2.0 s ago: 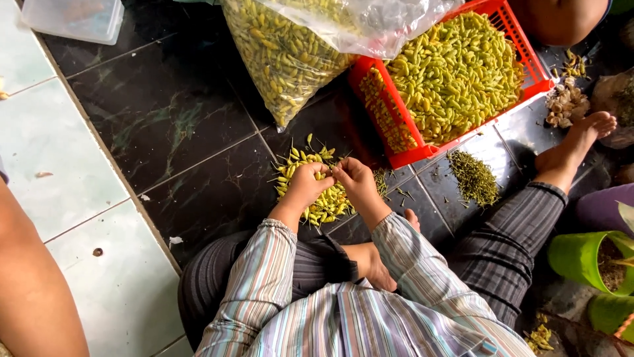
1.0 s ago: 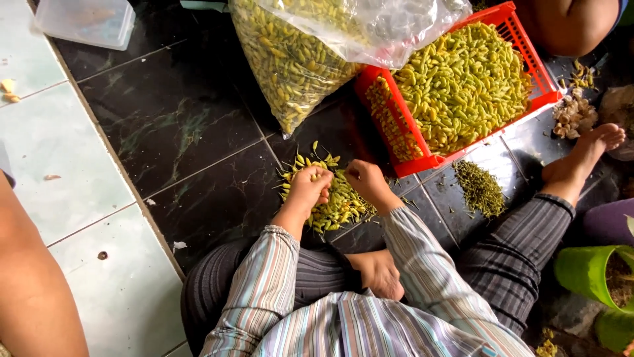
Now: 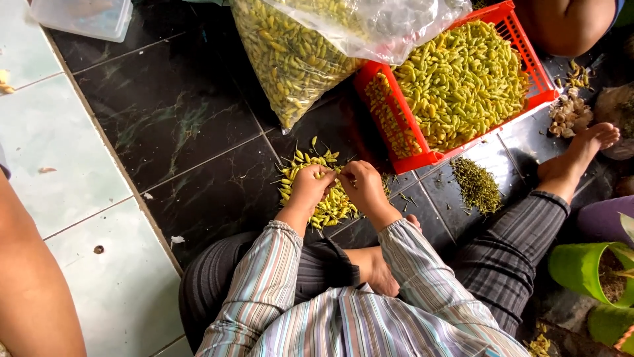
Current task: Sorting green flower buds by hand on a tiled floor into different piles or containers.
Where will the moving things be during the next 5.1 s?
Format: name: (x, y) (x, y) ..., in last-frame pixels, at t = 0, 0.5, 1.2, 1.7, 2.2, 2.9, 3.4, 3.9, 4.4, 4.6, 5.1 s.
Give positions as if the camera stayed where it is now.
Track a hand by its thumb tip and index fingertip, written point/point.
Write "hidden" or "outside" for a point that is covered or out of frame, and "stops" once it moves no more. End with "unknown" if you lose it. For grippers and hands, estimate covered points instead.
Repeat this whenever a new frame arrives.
handful of green chilies: (319, 176) (322, 182) (323, 177) (324, 184) (320, 183) (325, 178) (329, 186) (327, 185) (320, 182) stops
left hand: (336, 172)/(333, 174) (326, 169)/(329, 167) (339, 179)/(337, 176) (331, 164)/(332, 170) (324, 170)/(327, 168) (346, 181)/(341, 177) (344, 180)/(343, 186) (333, 169)/(341, 175) (325, 161)/(327, 167) (328, 166)/(330, 165) (336, 177)/(334, 175)
right hand: (342, 175)/(345, 174) (350, 175)/(356, 172) (342, 168)/(343, 172) (363, 177)/(362, 174) (347, 176)/(344, 168) (343, 165)/(345, 164) (345, 171)/(350, 175) (360, 170)/(361, 167) (341, 169)/(341, 166) (344, 165)/(343, 164) (339, 175)/(340, 171)

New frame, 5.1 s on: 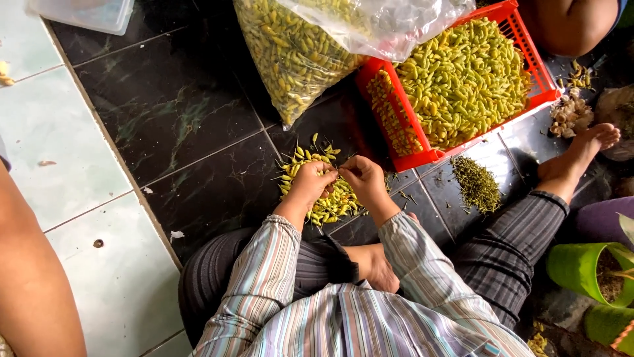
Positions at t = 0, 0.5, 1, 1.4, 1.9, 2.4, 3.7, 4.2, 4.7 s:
handful of green chilies: (323, 174) (323, 177) (328, 180) (327, 174) (330, 178) (331, 184) (328, 172) (330, 178) (323, 176)
small green chili: hidden hidden (346, 159) (338, 169) (344, 168) (342, 171) hidden hidden hidden
left hand: (337, 174)/(336, 171) (327, 160)/(327, 161) (334, 167)/(336, 166) (344, 172)/(343, 169) (348, 175)/(344, 177) (340, 167)/(342, 175) (344, 173)/(343, 174) (337, 165)/(344, 165) (325, 169)/(334, 164)
right hand: (340, 171)/(342, 168) (351, 168)/(350, 164) (351, 165)/(348, 158) (343, 168)/(347, 166) (347, 167)/(352, 167) (366, 180)/(365, 177) (349, 166)/(351, 162) (370, 196)/(371, 173) (369, 234)/(374, 211)

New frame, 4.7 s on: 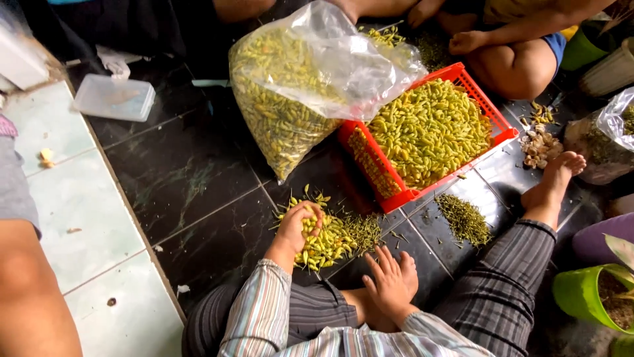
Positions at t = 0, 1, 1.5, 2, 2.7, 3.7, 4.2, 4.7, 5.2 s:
left hand: (311, 218)/(317, 213) (386, 94)/(391, 94) (391, 95)/(394, 93) (405, 141)/(406, 142) (397, 284)/(398, 277) (339, 293)/(330, 270) (337, 294)/(328, 275) (325, 257)/(322, 248) (354, 351)/(368, 323)
right hand: (365, 278)/(367, 254) (352, 277)/(373, 268) (355, 266)/(368, 264) (388, 242)/(389, 231) (508, 302)/(512, 300) (445, 251)/(462, 237) (445, 255)/(459, 243) (442, 254)/(456, 244) (437, 247)/(451, 234)

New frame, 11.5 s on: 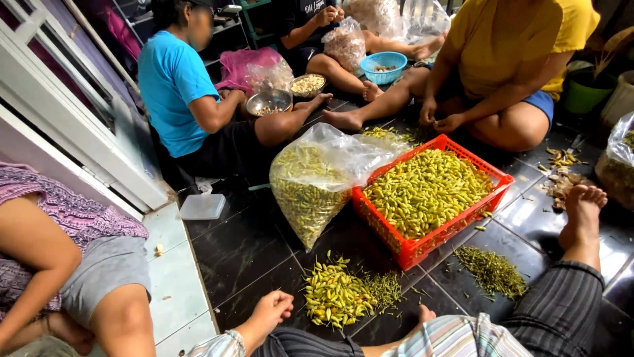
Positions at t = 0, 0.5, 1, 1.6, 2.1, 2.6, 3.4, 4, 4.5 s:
left hand: (287, 301)/(292, 302) (293, 319)/(296, 317) (292, 310)/(294, 308) (273, 266)/(275, 263) (283, 257)/(287, 258) (329, 270)/(326, 259) (321, 270)/(327, 270) (331, 272)/(331, 267) (325, 267)/(323, 267)

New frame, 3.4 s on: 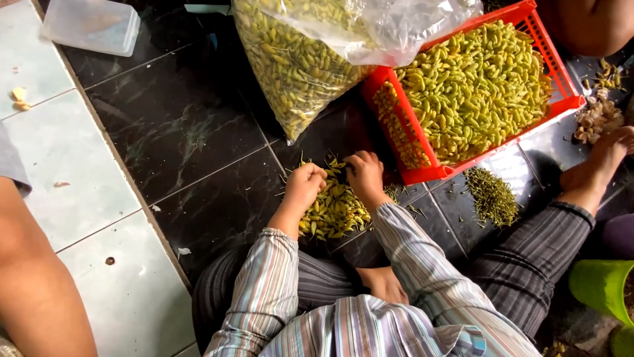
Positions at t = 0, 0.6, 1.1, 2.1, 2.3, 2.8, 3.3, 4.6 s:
small green chili: hidden hidden hidden (331, 170) (332, 174) (316, 173) (317, 175) hidden
left hand: (320, 180)/(327, 179) (337, 188)/(335, 179) (331, 181)/(328, 180) (324, 169)/(324, 168) (333, 176)/(335, 169) (331, 170)/(330, 169) (334, 174)/(331, 172) (329, 172)/(330, 172)
right hand: (347, 171)/(347, 163) (337, 179)/(338, 175) (343, 170)/(347, 173) (338, 165)/(338, 166) (335, 173)/(334, 175) (338, 175)/(338, 176) (342, 175)/(342, 175) (335, 178)/(337, 176)

